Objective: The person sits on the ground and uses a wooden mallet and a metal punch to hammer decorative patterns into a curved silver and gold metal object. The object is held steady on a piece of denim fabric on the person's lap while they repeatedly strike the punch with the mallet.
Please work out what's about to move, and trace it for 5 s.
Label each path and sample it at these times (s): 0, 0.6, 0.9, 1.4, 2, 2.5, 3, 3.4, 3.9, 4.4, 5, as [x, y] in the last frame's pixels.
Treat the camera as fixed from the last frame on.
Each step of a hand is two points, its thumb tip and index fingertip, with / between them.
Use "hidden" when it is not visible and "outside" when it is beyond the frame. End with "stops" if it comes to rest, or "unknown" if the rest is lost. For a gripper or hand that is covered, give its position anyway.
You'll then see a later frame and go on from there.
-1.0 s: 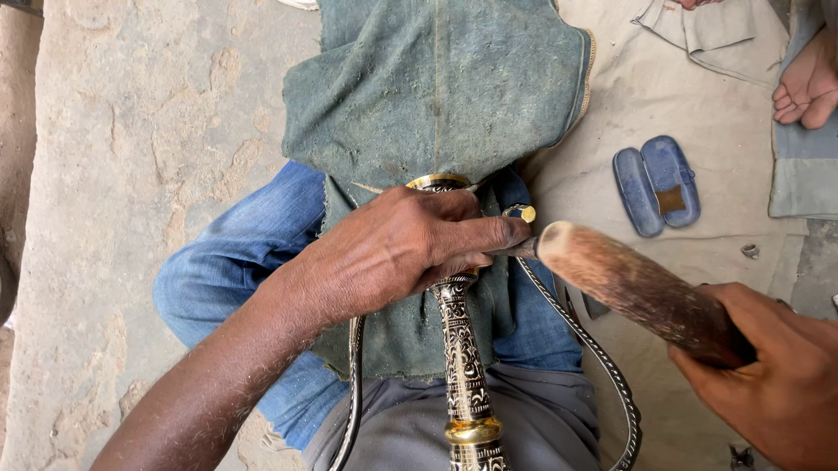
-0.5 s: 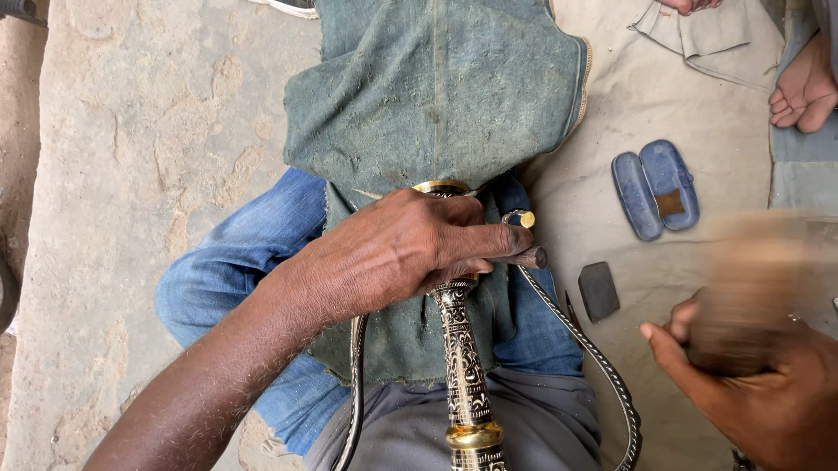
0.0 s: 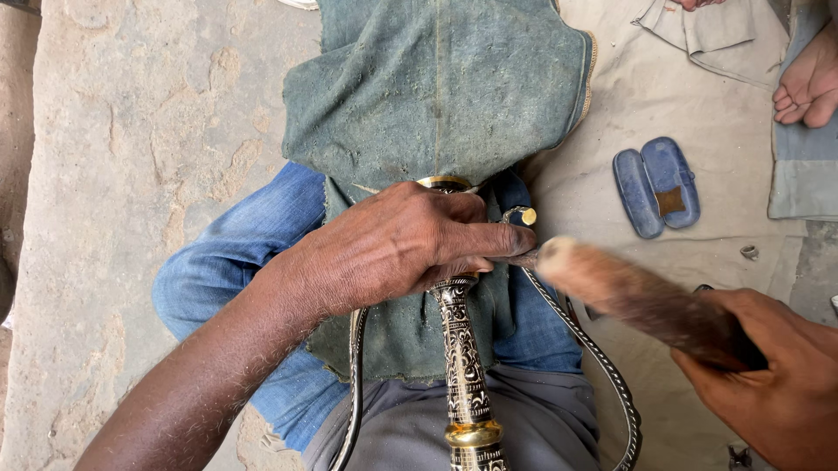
wooden mallet: [649, 302] [657, 185] [810, 243] [669, 131] [775, 88] [776, 120] [672, 185] [784, 133] [727, 162] [683, 182] [673, 202]
metal punch: [516, 259] [488, 187] [463, 162] [484, 163] [491, 166] [496, 172] [500, 180] [502, 182] [504, 188] stops
left hand: [488, 274]/[535, 240] [485, 230]/[472, 195] [479, 203]/[448, 175] [490, 208]/[480, 150] [493, 212]/[485, 167] [496, 216]/[496, 162] [500, 221]/[502, 163] [500, 223]/[506, 162] [499, 229]/[507, 170] [498, 229]/[498, 169] [494, 230]/[496, 176]
right hand: [664, 335]/[693, 308] [647, 282]/[682, 260] [722, 268]/[756, 253] [746, 192]/[715, 92] [726, 214]/[708, 159] [718, 233]/[708, 153] [732, 253]/[720, 168] [724, 261]/[720, 224] [735, 285]/[741, 264] [746, 268]/[736, 203] [729, 263]/[737, 250]

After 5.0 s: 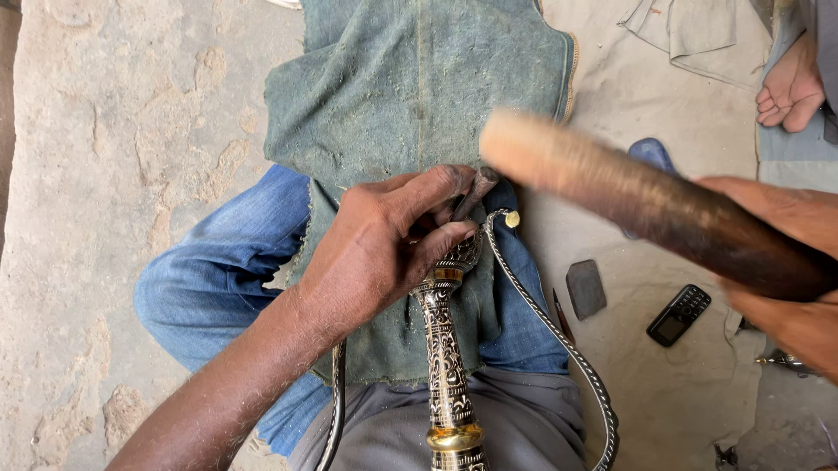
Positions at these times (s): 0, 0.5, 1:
wooden mallet: [655, 203] [649, 217] [725, 123]
metal punch: [474, 195] [474, 205] [469, 162]
left hand: [468, 233]/[469, 178] [464, 235]/[469, 183] [473, 204]/[448, 180]
right hand: [710, 264]/[717, 251] [726, 274]/[713, 219] [691, 250]/[717, 202]

